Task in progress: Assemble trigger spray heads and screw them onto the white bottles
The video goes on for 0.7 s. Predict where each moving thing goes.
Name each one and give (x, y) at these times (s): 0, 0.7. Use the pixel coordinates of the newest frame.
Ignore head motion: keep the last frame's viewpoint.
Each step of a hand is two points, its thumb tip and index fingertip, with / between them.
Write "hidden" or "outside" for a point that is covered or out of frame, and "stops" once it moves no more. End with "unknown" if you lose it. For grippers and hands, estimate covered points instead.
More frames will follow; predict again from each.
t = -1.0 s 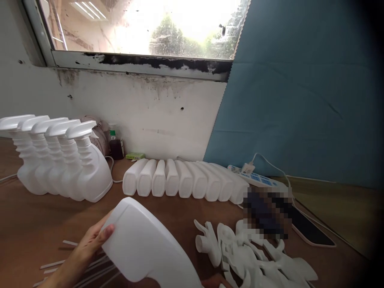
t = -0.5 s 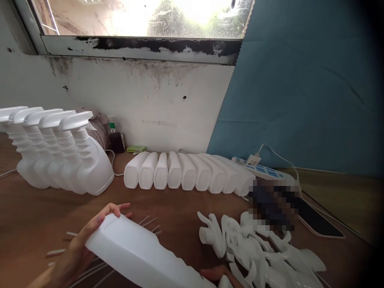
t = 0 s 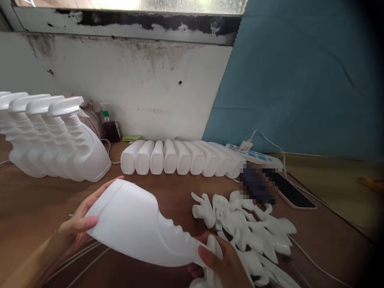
white plastic spray bottle: (138, 226) (125, 214)
white trigger spray head: (211, 264) (202, 252)
left hand: (101, 215)/(118, 179) (100, 191)/(106, 179)
right hand: (199, 244)/(194, 249) (216, 256)/(215, 216)

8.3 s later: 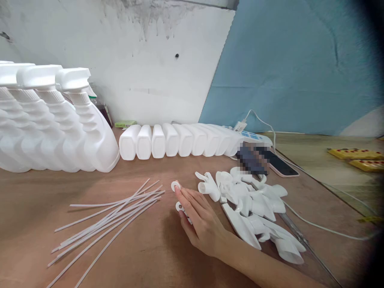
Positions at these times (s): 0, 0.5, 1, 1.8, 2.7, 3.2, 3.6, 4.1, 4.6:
white trigger spray head: (208, 186) (208, 186) (208, 186) (211, 184) (186, 208) (179, 208) (184, 211) stops
white ring washer: (176, 186) (181, 182) (192, 204) (196, 247) (197, 211) (191, 212) (192, 212) (191, 216) (190, 217)
right hand: (186, 211)/(175, 188) (181, 212)/(179, 187) (189, 243)/(190, 214) (202, 253)/(186, 251) (202, 239)/(195, 211) (203, 242)/(191, 212) (206, 242)/(196, 212) (203, 248)/(191, 224) (208, 248)/(189, 229)

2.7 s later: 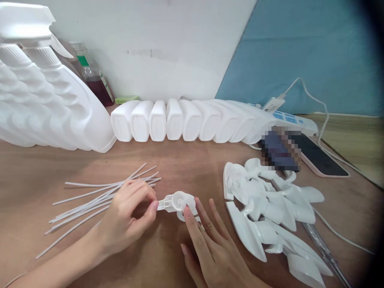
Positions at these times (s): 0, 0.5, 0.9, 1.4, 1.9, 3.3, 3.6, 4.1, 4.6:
white trigger spray head: (177, 203) (171, 201) (175, 205) (174, 207) (173, 208) (173, 232) (174, 229) (174, 228) (173, 225)
white ring washer: (190, 208) (183, 208) (184, 209) (182, 212) (181, 213) (178, 234) (179, 231) (177, 229) (176, 225)
left hand: (153, 200)/(154, 208) (164, 216)/(166, 204) (160, 211)/(166, 202) (159, 211)/(166, 203) (159, 211)/(167, 204) (163, 232)/(179, 240) (163, 235)/(178, 238) (166, 233)/(180, 238) (170, 234)/(181, 235)
right hand: (192, 238)/(185, 212) (192, 242)/(180, 211) (195, 242)/(186, 213) (191, 248)/(180, 223) (197, 251)/(176, 229) (190, 247)/(175, 237) (191, 243)/(175, 233) (186, 244)/(174, 234) (183, 234)/(176, 222)

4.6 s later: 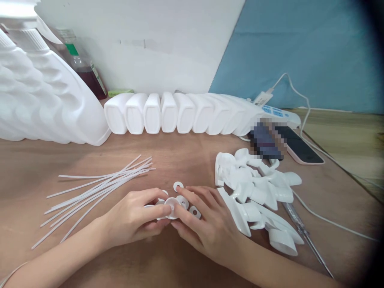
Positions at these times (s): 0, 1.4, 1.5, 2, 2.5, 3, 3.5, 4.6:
white trigger spray head: (169, 209) (170, 208) (170, 209) (169, 213) (164, 216) (164, 220) (163, 212) (165, 213)
white ring washer: (172, 208) (173, 207) (173, 208) (174, 212) (170, 217) (169, 220) (169, 211) (170, 212)
thin white dip tube: (98, 202) (98, 202) (98, 202) (98, 202) (110, 202) (146, 155) (164, 95) (195, 105)
left hand: (166, 216)/(176, 216) (164, 215)/(174, 207) (163, 215)/(173, 210) (159, 220)/(163, 203) (87, 228)/(83, 236) (143, 188)/(150, 178) (159, 168)/(167, 169) (161, 188)/(173, 183)
right hand: (178, 216)/(171, 206) (183, 215)/(175, 212) (185, 215)/(176, 214) (184, 215)/(173, 216) (185, 216)/(172, 220) (184, 218)/(174, 224) (181, 217)/(175, 204) (180, 217)/(175, 205)

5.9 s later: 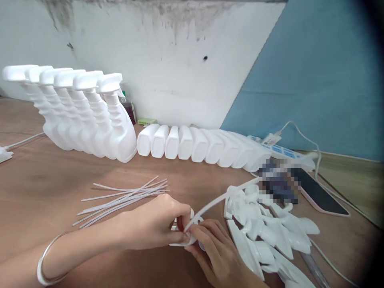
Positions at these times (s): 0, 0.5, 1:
white trigger spray head: (185, 237) (177, 235) (176, 237)
thin white dip tube: (223, 197) (234, 189) (232, 197)
left hand: (184, 241)/(185, 234) (147, 139)/(149, 128) (148, 138)/(144, 135)

